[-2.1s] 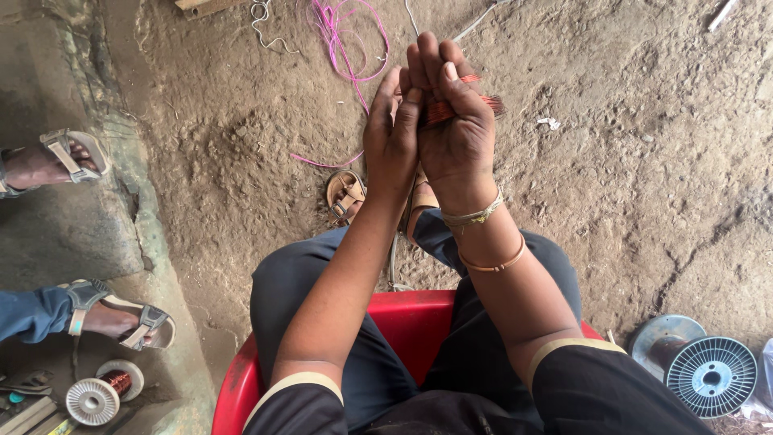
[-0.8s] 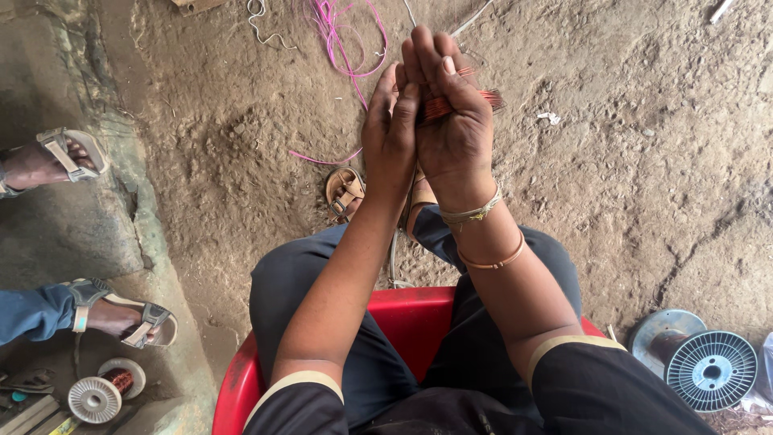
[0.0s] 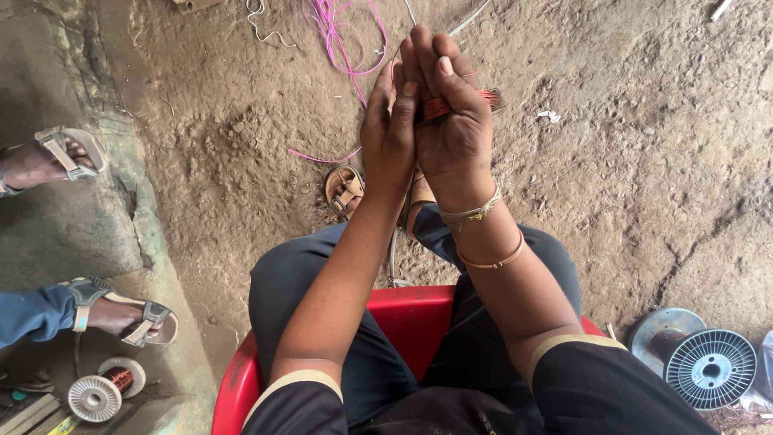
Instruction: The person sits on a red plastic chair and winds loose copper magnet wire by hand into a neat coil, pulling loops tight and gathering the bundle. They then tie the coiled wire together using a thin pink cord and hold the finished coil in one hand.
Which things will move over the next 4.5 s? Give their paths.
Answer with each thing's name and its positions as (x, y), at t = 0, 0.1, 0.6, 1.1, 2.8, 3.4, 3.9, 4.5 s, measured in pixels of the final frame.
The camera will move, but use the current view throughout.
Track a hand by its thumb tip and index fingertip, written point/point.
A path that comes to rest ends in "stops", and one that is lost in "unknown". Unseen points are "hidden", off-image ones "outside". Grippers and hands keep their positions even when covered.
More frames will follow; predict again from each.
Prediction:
copper wire coil: (452, 100) (451, 100) (463, 98) (455, 93) hidden (497, 84) stops
left hand: (406, 89)/(394, 63) (406, 88)/(395, 62) (424, 88)/(432, 75) (427, 87)/(436, 72) (397, 67)/(394, 81) (475, 127)/(461, 104) (431, 114)/(423, 95) (460, 138)/(452, 114)
right hand: (449, 68)/(441, 40) (447, 67)/(439, 40) (456, 62)/(450, 34) (465, 53)/(455, 43) unknown

